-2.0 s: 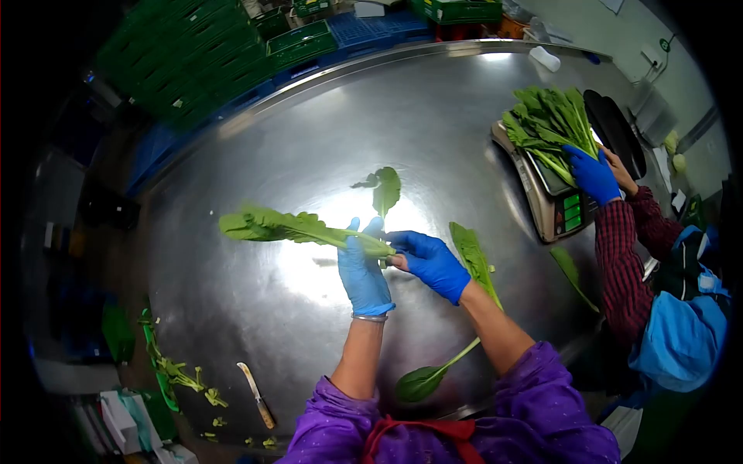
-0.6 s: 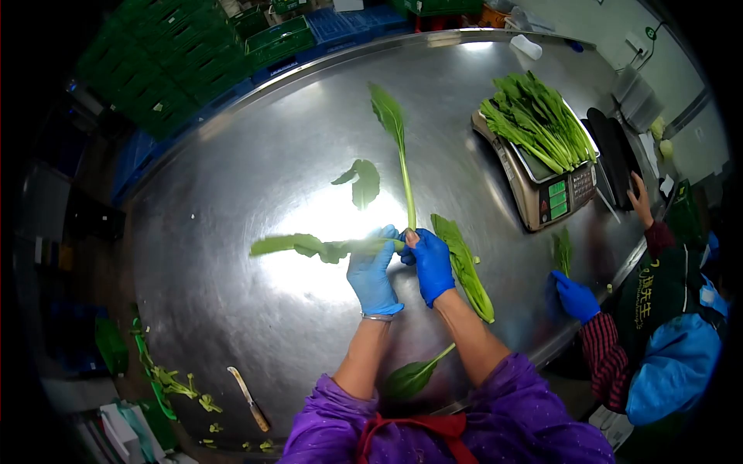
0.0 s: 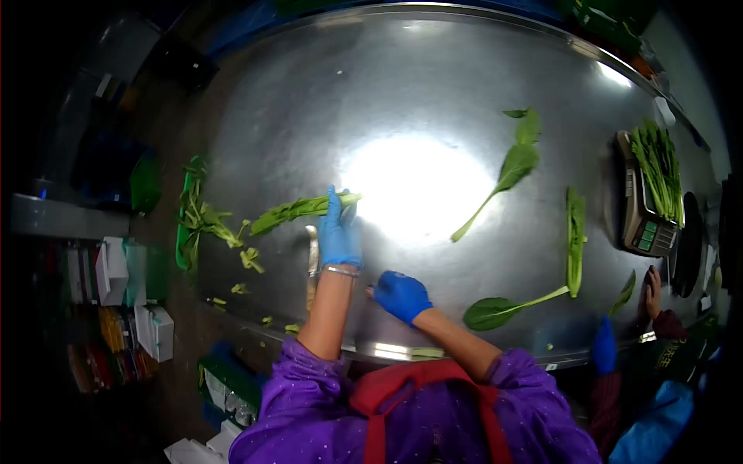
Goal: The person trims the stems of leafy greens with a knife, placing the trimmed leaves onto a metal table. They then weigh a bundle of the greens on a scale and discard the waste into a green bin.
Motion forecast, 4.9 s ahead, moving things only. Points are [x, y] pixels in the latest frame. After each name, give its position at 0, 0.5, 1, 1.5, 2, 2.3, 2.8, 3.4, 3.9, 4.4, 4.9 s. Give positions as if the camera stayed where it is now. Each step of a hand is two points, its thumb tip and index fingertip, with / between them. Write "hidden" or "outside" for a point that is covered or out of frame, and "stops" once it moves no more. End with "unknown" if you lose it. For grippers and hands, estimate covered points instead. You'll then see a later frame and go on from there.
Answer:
leafy green stalk: [302, 209] [284, 205] [300, 211] [316, 244] [369, 215] [543, 195] [639, 169] [644, 176] [644, 176] [644, 176] hidden
curved knife with wooden handle: [312, 270] [312, 274] [363, 222] [352, 211] [417, 268] [392, 270] stops
thick leafy green stalk: [575, 241] [575, 241] [575, 241] [575, 241] [575, 241] [575, 241] [575, 259] [594, 207] [602, 211] [528, 223] [360, 242]
left hand: [341, 202]/[344, 195] [313, 186]/[298, 165] [297, 198]/[300, 191] [329, 224]/[338, 215] [387, 227]/[396, 206] [579, 229]/[586, 214] [662, 229]/[672, 229] [603, 239]/[602, 233] [599, 253]/[599, 251] [531, 287]/[533, 276] [375, 297]/[379, 287]
right hand: [371, 291]/[387, 287] [301, 293]/[321, 284] [354, 254]/[365, 245] [367, 229]/[366, 225] [420, 282]/[428, 275] [515, 305]/[522, 296] [573, 291]/[580, 286] [609, 261]/[596, 258] [608, 277]/[600, 271] [546, 304]/[532, 292] [388, 317]/[383, 310]

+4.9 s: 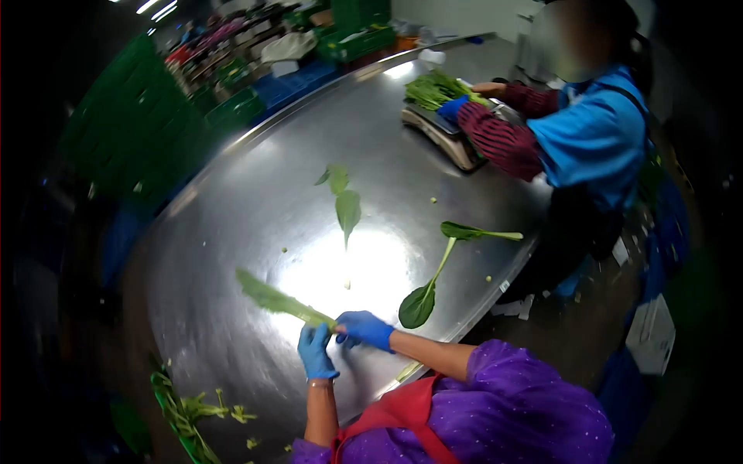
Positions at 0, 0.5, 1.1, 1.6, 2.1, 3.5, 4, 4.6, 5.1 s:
long-stemmed oval leaf: [347, 230] [347, 230] [347, 230] [347, 230] [347, 230] [347, 230] [311, 299] [301, 303] [301, 303]
curved knife with wooden handle: [336, 323] [336, 323] [336, 323] [336, 323] [336, 323] [301, 363] [269, 388] [314, 369] [392, 381]
thick leafy green stalk: [288, 304] [266, 352] [396, 270] [476, 173] [501, 182] [501, 182] [501, 182] [501, 182] hidden
round dark leaf with stem: [425, 292] [425, 292] [425, 292] [425, 292] [425, 292] [331, 289] [324, 293] [321, 301] [321, 301]
small narrow leaf with stem: [476, 233] [476, 233] [476, 233] [476, 233] [442, 246] [347, 295] [347, 295] [363, 305] [363, 305]
torn leaf piece: [336, 177] [336, 177] [336, 177] [336, 177] [336, 177] [336, 177] [256, 311] [256, 330] [256, 330]
left hand: [322, 326]/[321, 321] [299, 364]/[291, 353] [430, 305]/[416, 290] [420, 326]/[412, 317] [429, 320]/[422, 309] [308, 358]/[297, 357] [277, 383]/[268, 384] [327, 366]/[315, 364] [392, 394]/[365, 380]
right hand: [336, 327]/[335, 331] [316, 375]/[319, 370] [433, 304]/[429, 306] [487, 215]/[488, 213] [453, 268]/[453, 263] [348, 253]/[350, 251] [283, 278]/[281, 260] [358, 282]/[355, 271] [383, 294]/[380, 292]

